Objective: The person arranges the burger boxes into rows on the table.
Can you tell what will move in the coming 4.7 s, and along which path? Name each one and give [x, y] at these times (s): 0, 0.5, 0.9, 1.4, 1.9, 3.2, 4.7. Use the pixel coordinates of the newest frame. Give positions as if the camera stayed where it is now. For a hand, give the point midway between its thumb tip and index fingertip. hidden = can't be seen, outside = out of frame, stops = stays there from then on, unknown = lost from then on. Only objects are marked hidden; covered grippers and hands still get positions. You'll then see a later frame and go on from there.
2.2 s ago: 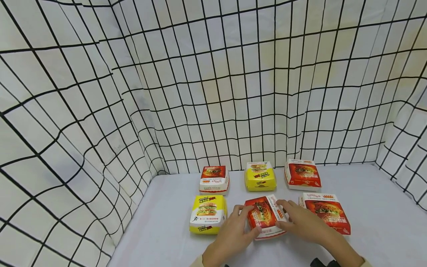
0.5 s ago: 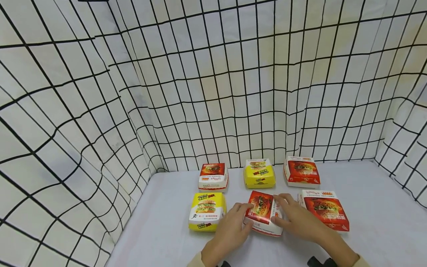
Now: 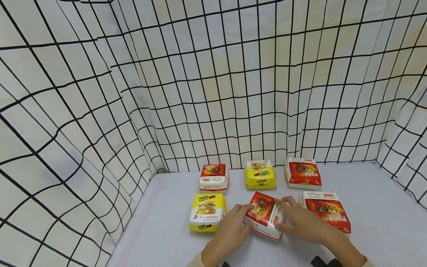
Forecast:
left hand: [245, 212] [250, 215] [252, 216] [253, 217] [251, 215] [250, 213] [246, 208]

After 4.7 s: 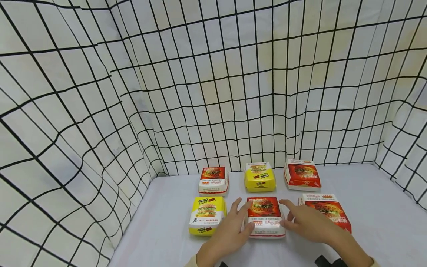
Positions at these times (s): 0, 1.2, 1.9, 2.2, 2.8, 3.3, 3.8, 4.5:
left hand: [246, 210] [242, 172] stops
right hand: [269, 214] [261, 172] [253, 164] [253, 163] [255, 167] [255, 168] [256, 169] [258, 171]

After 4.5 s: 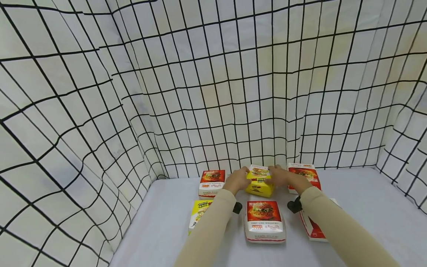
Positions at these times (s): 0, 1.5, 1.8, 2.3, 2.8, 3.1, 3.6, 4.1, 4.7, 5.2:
right hand: [258, 174] [259, 177] [259, 179] [258, 177] [257, 182] [257, 184] [256, 175] [256, 172] [257, 177] [257, 178]

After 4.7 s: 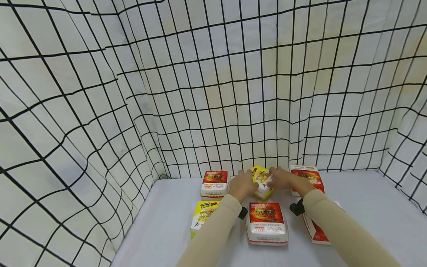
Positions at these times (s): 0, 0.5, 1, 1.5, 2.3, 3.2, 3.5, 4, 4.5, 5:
left hand: [246, 178] [246, 177] [246, 178] [246, 178] [244, 176] [294, 190] [316, 212] [316, 223] [316, 229] [314, 227]
right hand: [259, 178] [260, 180] [260, 181] [261, 180] [261, 181] [310, 188] [322, 192] [324, 198] [326, 201] [328, 203]

